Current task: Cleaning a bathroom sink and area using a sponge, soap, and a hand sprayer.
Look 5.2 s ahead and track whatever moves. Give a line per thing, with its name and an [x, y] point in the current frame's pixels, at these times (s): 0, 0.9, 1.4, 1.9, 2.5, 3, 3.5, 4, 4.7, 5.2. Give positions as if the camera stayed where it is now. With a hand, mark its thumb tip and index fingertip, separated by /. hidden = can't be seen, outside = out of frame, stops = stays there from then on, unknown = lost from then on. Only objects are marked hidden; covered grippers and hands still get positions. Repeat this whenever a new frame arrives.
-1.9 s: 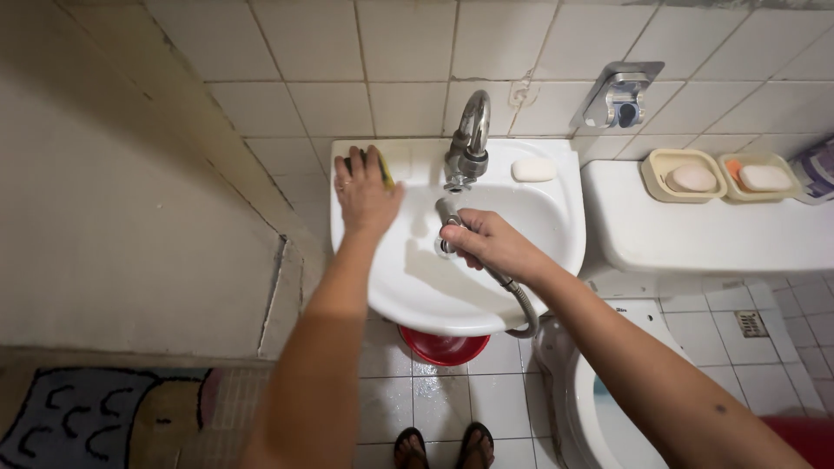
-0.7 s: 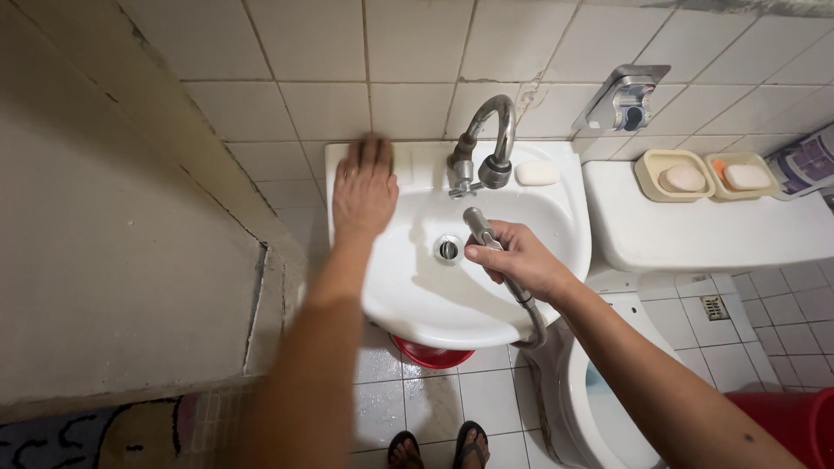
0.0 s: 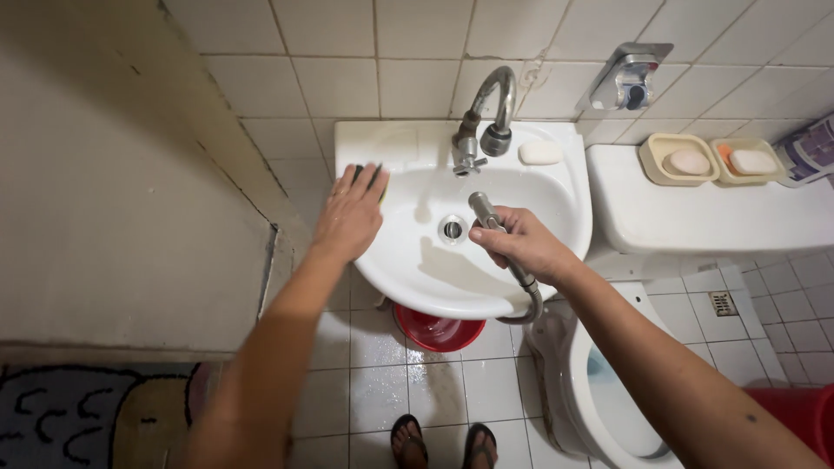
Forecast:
yellow and green sponge: [369, 179] [468, 224] [509, 243] [428, 213] [519, 222] [533, 217] [561, 223] [429, 203] [444, 226] [448, 217]
metal hand sprayer with hose: [496, 232] [589, 288] [585, 277] [573, 268] [566, 266] [625, 267] [611, 288] [520, 271] [545, 300] [557, 301]
left hand: [375, 209]/[381, 171] [446, 284]/[446, 280] [543, 264]/[530, 238] [424, 248]/[435, 219] [518, 256]/[531, 217] [554, 227]/[524, 202] [569, 236]/[570, 210] [419, 224]/[439, 207] [463, 263]/[459, 225] [459, 234]/[458, 222]
right hand: [470, 233]/[481, 243] [562, 293]/[564, 298] [560, 280]/[563, 286] [550, 271]/[554, 278] [544, 268]/[547, 275] [600, 265]/[609, 278] [586, 292]/[596, 301] [495, 277]/[511, 286] [519, 307]/[532, 315] [531, 305]/[541, 314]

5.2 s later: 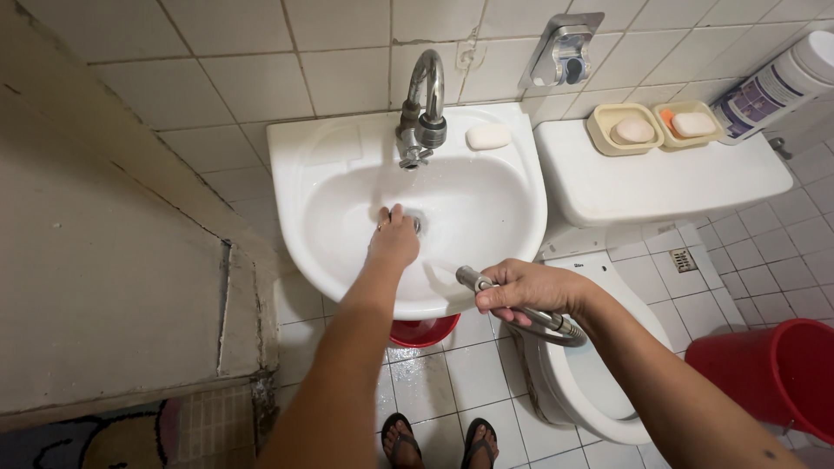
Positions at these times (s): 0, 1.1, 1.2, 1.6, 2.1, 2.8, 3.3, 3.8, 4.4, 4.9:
yellow and green sponge: [395, 218] hidden hidden [473, 236] [507, 215] [504, 196] [438, 126] [447, 134] [460, 153] [505, 156]
metal hand sprayer with hose: [502, 294] [545, 290] [552, 285] [548, 285] [554, 281] [554, 241] [564, 207] [545, 203] [576, 203] [613, 195]
left hand: [408, 234]/[406, 222] [501, 237]/[471, 217] [510, 222]/[485, 199] [481, 261]/[484, 226] [521, 237]/[521, 211] [504, 211]/[497, 196] [468, 161]/[452, 120] [470, 181]/[459, 123] [467, 171]/[469, 144] [525, 179]/[507, 143]
right hand: [476, 303]/[489, 309] [519, 295]/[529, 308] [527, 287]/[539, 300] [522, 289]/[535, 299] [528, 282]/[548, 293] [533, 241]/[548, 254] [541, 211]/[556, 221] [524, 206]/[533, 217] [552, 205]/[560, 216] [588, 194]/[592, 209]

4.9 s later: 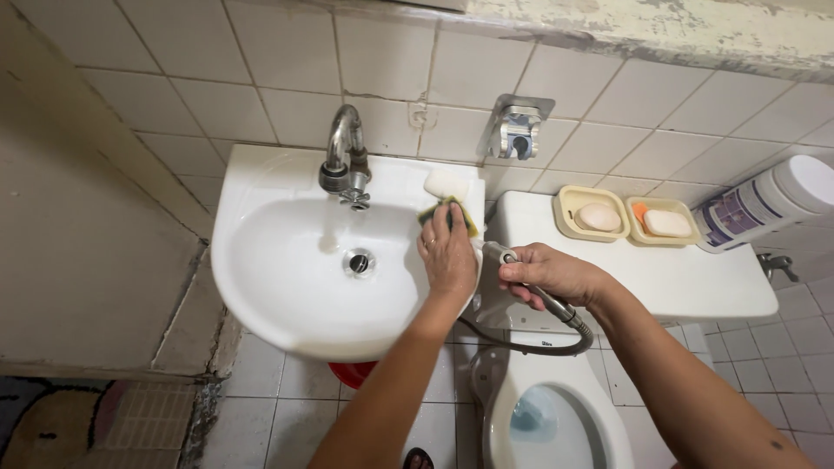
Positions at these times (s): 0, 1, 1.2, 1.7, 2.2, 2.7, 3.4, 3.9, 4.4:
yellow and green sponge: [448, 216] [467, 257] [437, 283] [288, 255] [272, 228] [253, 196] [269, 146] [242, 155] hidden
metal hand sprayer with hose: [526, 275] [506, 311] [457, 322] [370, 339] [350, 302] [312, 251] [323, 213] [287, 218] [259, 269]
left hand: [465, 242]/[452, 205] [466, 293]/[466, 237] [448, 313]/[444, 273] [315, 299]/[309, 264] [334, 311]/[338, 299] [265, 223]/[269, 187] [283, 171]/[283, 153] [274, 162]/[253, 138] [252, 244]/[279, 238]
right hand: [500, 268]/[509, 284] [480, 312]/[496, 326] [433, 327]/[450, 340] [339, 347]/[359, 356] [320, 308]/[342, 319] [284, 242]/[301, 260] [297, 194]/[311, 215] [260, 199]/[274, 222] [226, 262]/[251, 281]

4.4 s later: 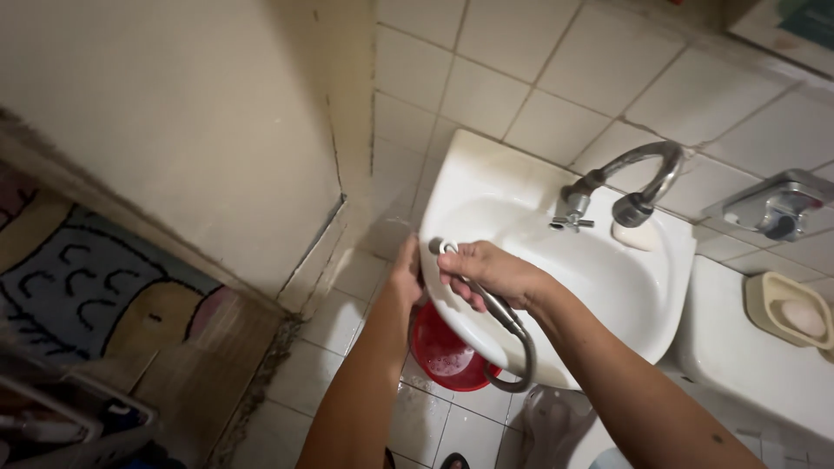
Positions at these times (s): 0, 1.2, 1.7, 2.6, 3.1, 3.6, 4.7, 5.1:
yellow and green sponge: hidden [438, 339] [514, 335] [666, 327] [657, 248] hidden hidden [453, 281]
metal hand sprayer with hose: [467, 274] [553, 387] [678, 453] [762, 446] [747, 427] [760, 440] [704, 457] [603, 403]
left hand: [410, 231]/[434, 232] [443, 326]/[462, 311] [525, 369]/[541, 337] [655, 369]/[687, 342] [652, 291]/[644, 273] [648, 343]/[681, 321] [590, 356]/[568, 338] [463, 305]/[463, 281]
right hand: [439, 258]/[449, 282] [523, 386]/[535, 398] [650, 445]/[656, 459] [754, 423]/[732, 440] [739, 405]/[719, 423] [762, 415]/[729, 432] [700, 428]/[671, 450] [598, 375]/[577, 402]

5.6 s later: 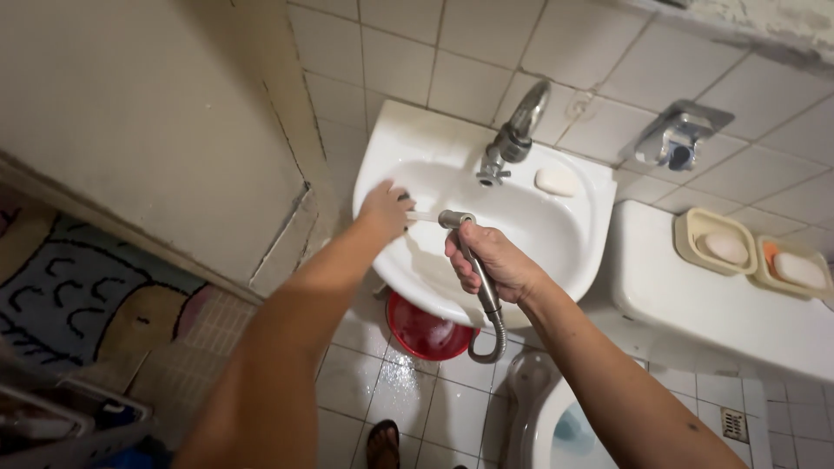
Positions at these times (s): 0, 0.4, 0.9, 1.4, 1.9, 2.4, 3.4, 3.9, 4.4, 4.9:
yellow and green sponge: [400, 198] [412, 190] [438, 127] [429, 130] [423, 123] [399, 160] [552, 257] [565, 251] [584, 262] [580, 230]
metal hand sprayer with hose: [470, 253] [481, 215] [482, 202] [487, 203] [501, 215] [461, 248] [631, 365] [666, 368] [704, 367] [726, 374]
left hand: [411, 229]/[412, 222] [403, 197]/[404, 196] [450, 173]/[461, 130] [456, 166]/[453, 130] [435, 158]/[444, 128] [392, 188]/[406, 173] [563, 260]/[546, 261] [588, 249]/[574, 246] [593, 234]/[589, 234] [598, 224]/[594, 241]
right hand: [467, 220]/[454, 253] [485, 184]/[466, 216] [482, 168]/[464, 199] [488, 168]/[471, 195] [498, 184]/[485, 211] [457, 216]/[442, 250] [620, 334]/[604, 364] [663, 335]/[638, 363] [712, 333]/[667, 361] [738, 340]/[689, 364]

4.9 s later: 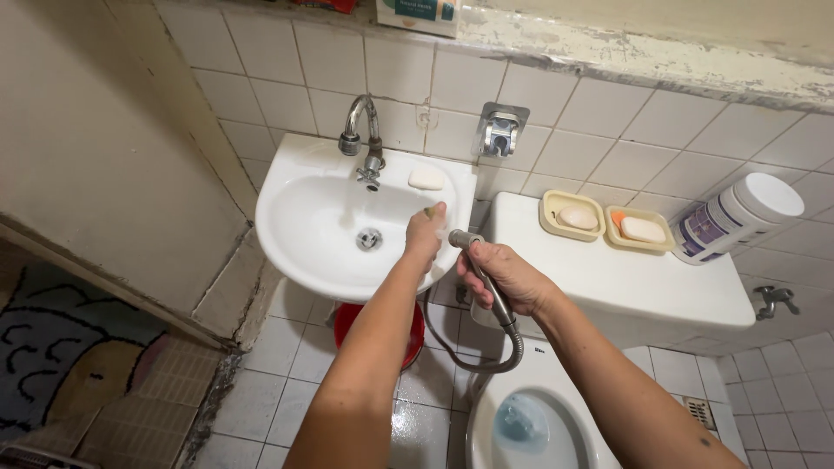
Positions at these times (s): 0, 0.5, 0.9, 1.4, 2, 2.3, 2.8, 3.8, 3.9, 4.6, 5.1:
yellow and green sponge: [431, 214] [413, 230] [352, 209] [275, 90] [276, 26] [276, 30] [267, 25] hidden hidden hidden hidden
metal hand sprayer with hose: [481, 270] [479, 257] [411, 232] [310, 160] [306, 134] [301, 145] [302, 154] [563, 295] [596, 315] [638, 468] outside
left hand: [440, 205]/[444, 221] [430, 229]/[420, 218] [353, 209]/[346, 193] [265, 89]/[252, 82] [257, 12]/[246, 3] [252, 6]/outside [247, 24]/[247, 25] [564, 271]/[577, 277] [602, 294]/[615, 296] [648, 452]/[624, 456] outside
right hand: [474, 241]/[465, 272] [471, 231]/[461, 258] [399, 209]/[394, 233] [291, 141]/[293, 158] [293, 110]/[293, 130] [288, 122]/[289, 142] [289, 135]/[288, 152] [581, 271]/[571, 274] [617, 293]/[605, 295] outside/[653, 468] outside

